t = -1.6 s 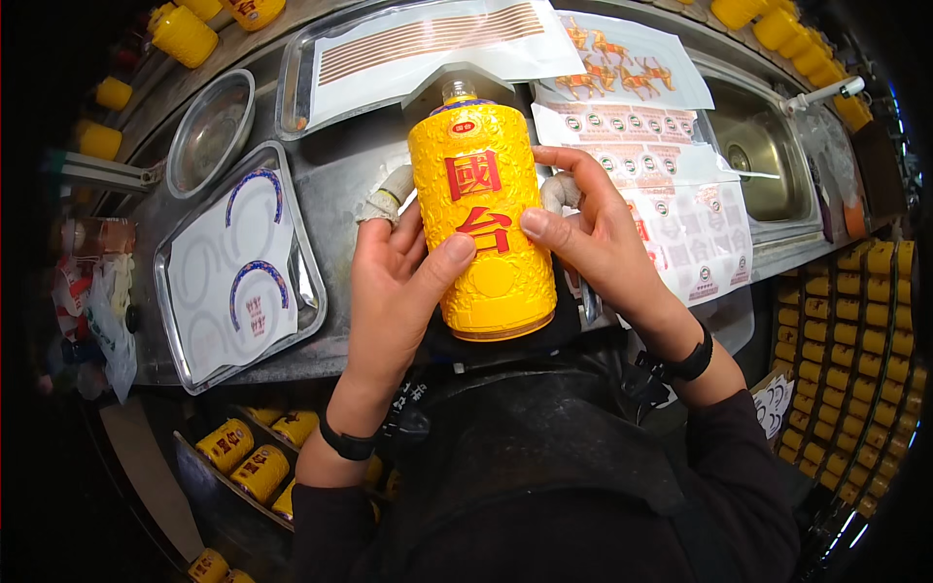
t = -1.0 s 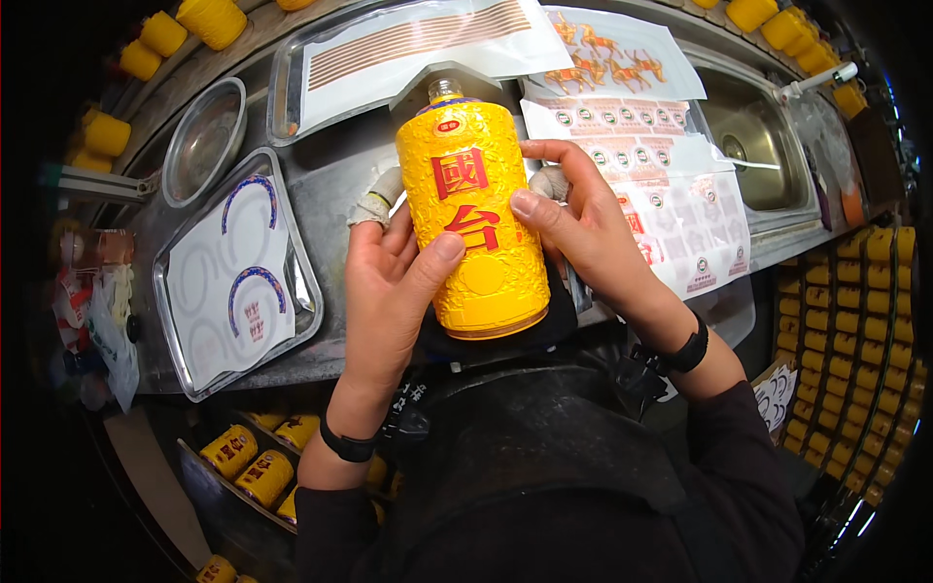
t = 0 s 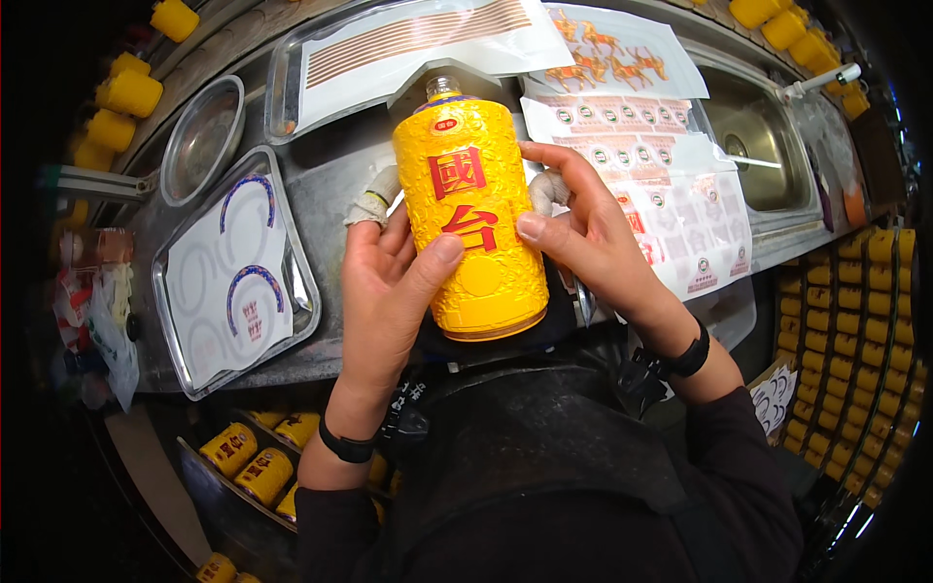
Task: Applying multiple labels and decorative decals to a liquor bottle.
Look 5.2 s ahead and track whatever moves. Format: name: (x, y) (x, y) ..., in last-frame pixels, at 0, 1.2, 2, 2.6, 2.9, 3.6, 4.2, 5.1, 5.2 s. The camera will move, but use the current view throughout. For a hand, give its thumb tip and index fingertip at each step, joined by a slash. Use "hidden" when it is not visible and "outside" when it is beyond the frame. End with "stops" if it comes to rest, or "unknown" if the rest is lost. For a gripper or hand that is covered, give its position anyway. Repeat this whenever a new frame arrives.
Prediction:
dark blue rubber squeegee: hidden (521, 211) (502, 115) (478, 223) (475, 297) (583, 226) (554, 199) (558, 217) (557, 218)
left hand: (458, 234)/(413, 178) (482, 252)/(426, 180) (483, 250)/(424, 176) (436, 252)/(412, 187) (433, 247)/(418, 180) (467, 244)/(421, 184) (446, 248)/(396, 182) (484, 305)/(482, 245) (459, 314)/(445, 241)
right hand: (517, 222)/(522, 151) (508, 220)/(503, 170) (486, 119)/(491, 77) (511, 229)/(476, 209) (514, 334)/(482, 324) (576, 187)/(604, 173) (543, 172)/(567, 153) (553, 193)/(577, 173) (553, 193)/(576, 174)

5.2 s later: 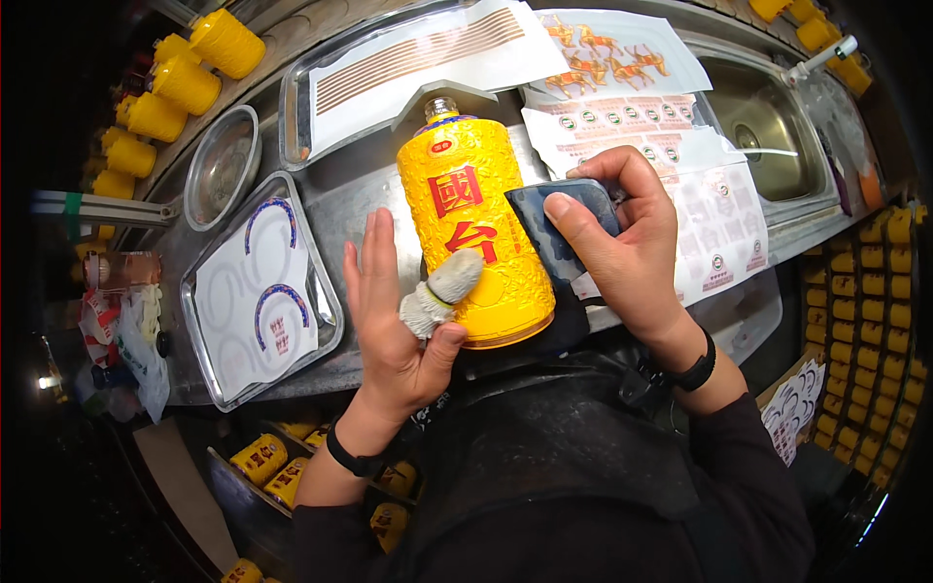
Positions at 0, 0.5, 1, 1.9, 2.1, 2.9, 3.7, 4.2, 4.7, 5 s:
dark blue rubber squeegee: (560, 226) (551, 239) (551, 238) (554, 236) (554, 236) (583, 223) (450, 282) (556, 257) (590, 228) (583, 236)
left hand: (468, 323)/(455, 254) (452, 279)/(446, 210) (435, 227)/(438, 169) (442, 195)/(445, 149) (447, 182)/(447, 140) (461, 244)/(470, 197) (401, 303)/(406, 251) (468, 257)/(426, 194) (466, 255)/(428, 191) (447, 254)/(418, 193)
right hand: (553, 202)/(575, 181) (543, 220)/(567, 191) (540, 218)/(562, 192) (541, 214)/(562, 195) (540, 218)/(565, 188) (572, 208)/(597, 178) (492, 304)/(474, 304) (551, 247)/(569, 215) (582, 198)/(600, 185) (580, 208)/(598, 190)

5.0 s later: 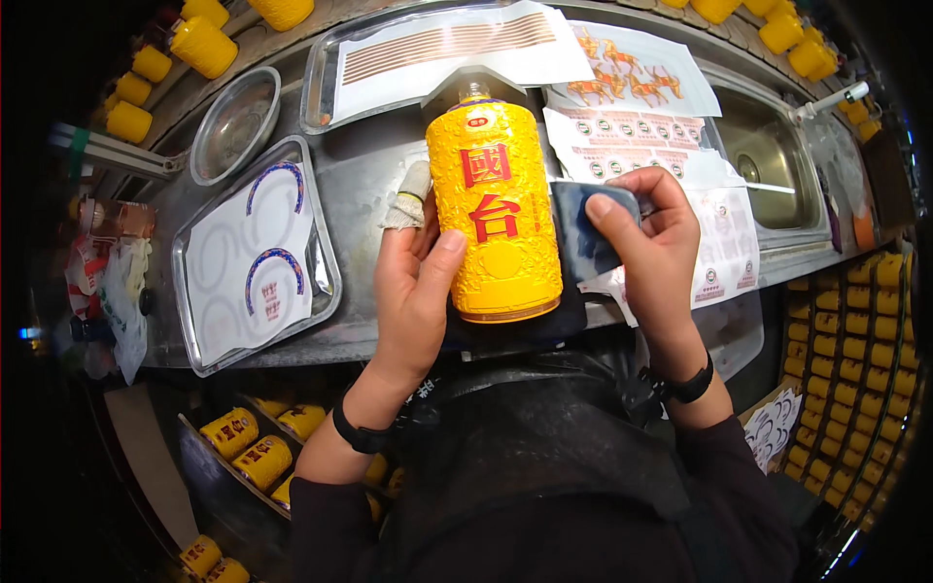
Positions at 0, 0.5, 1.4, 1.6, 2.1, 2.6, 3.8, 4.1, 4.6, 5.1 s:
dark blue rubber squeegee: (590, 227) (629, 258) (722, 212) (729, 212) (737, 202) hidden (592, 349) stops
decal with round green emblem and red text: hidden hidden hidden hidden hidden (547, 338) (501, 271) stops
left hand: (458, 230)/(432, 171) (509, 329)/(503, 263) (384, 288)/(385, 225) unknown
right hand: (590, 200)/(608, 186) (638, 230)/(628, 223) (699, 177)/(728, 167) (714, 175)/(741, 163) (730, 158)/(737, 162) (601, 312)/(606, 292) (535, 282)/(567, 247) stops

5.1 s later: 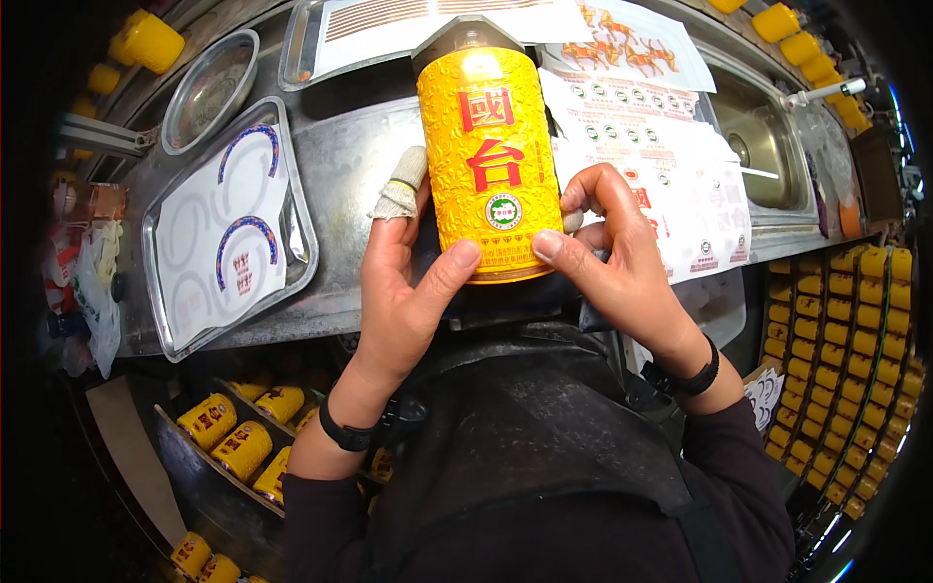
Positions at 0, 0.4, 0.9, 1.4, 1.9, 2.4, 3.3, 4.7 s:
dark blue rubber squeegee: (592, 316) (590, 317) (591, 315) (582, 315) (581, 315) (585, 315) (595, 317) (603, 301)
right hand: (536, 241)/(572, 210) (537, 240)/(571, 211) (536, 238)/(571, 210) (523, 242)/(571, 210) (522, 241)/(571, 209) (529, 238)/(570, 209) (539, 244)/(567, 214) (566, 226)/(576, 208)

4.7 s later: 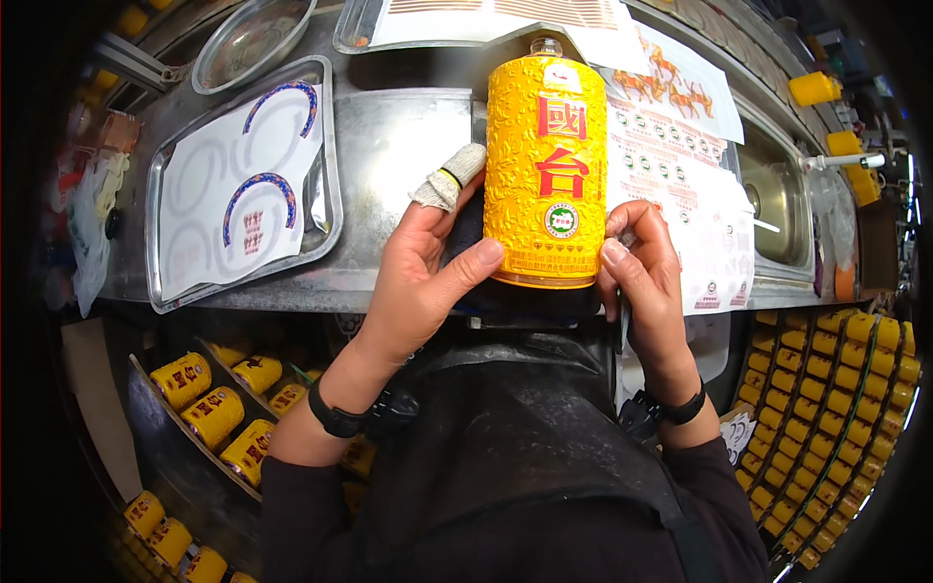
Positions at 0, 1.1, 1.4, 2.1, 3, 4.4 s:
dark blue rubber squeegee: (624, 321) (624, 325) (621, 327) (618, 336) (627, 179) (616, 286)
decal with round green emblem and red text: (558, 239) (548, 239) (537, 239) (539, 238) hidden (545, 235)
right hand: (603, 244)/(612, 230) (596, 248)/(607, 231) (597, 248)/(604, 232) (586, 253)/(603, 231) (605, 195)/(621, 149) (628, 268)/(659, 243)

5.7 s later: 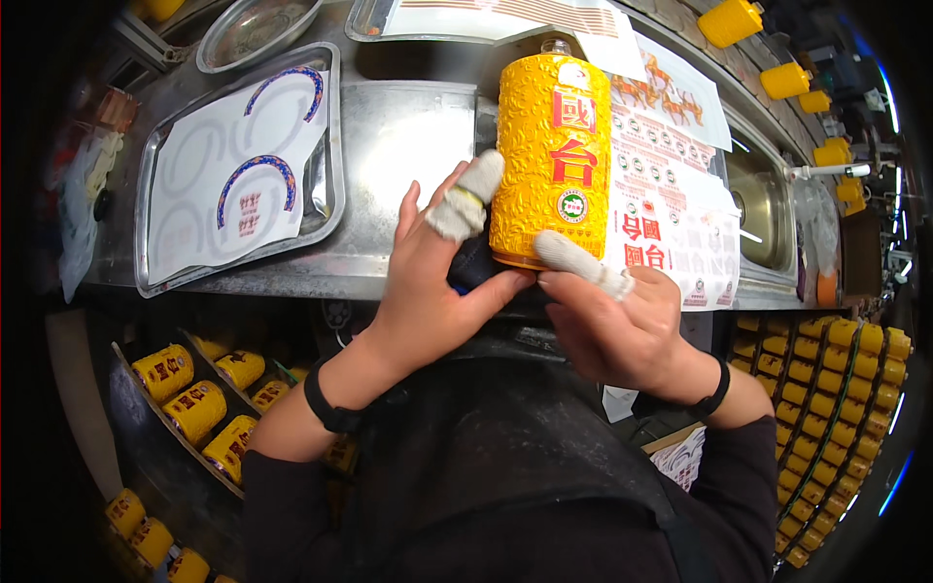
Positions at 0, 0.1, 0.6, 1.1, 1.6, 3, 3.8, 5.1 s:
yellow liquor bottle with red characters: (551, 160) (555, 161) (557, 162) (562, 160) (560, 162) (564, 156) (565, 158) outside
dark blue rubber squeegee: hidden hidden hidden hidden (635, 323) (625, 255) hidden hidden
decal with round green emblem and red text: (569, 223) (568, 226) (560, 216) (555, 217) (558, 215) (562, 221) (583, 199) hidden
left hand: (516, 276)/(494, 176) (514, 298)/(510, 211) (533, 291)/(550, 233) (490, 305)/(507, 240) (550, 291)/(554, 218) (478, 190)/(472, 133) (585, 57)/(557, 69) outside
right hand: (568, 307)/(549, 278) (580, 306)/(572, 279) (589, 307)/(598, 272) (579, 310)/(587, 280) (642, 251)/(632, 242) (629, 241)/(644, 219) (561, 261)/(601, 185) (357, 262)/(309, 191)

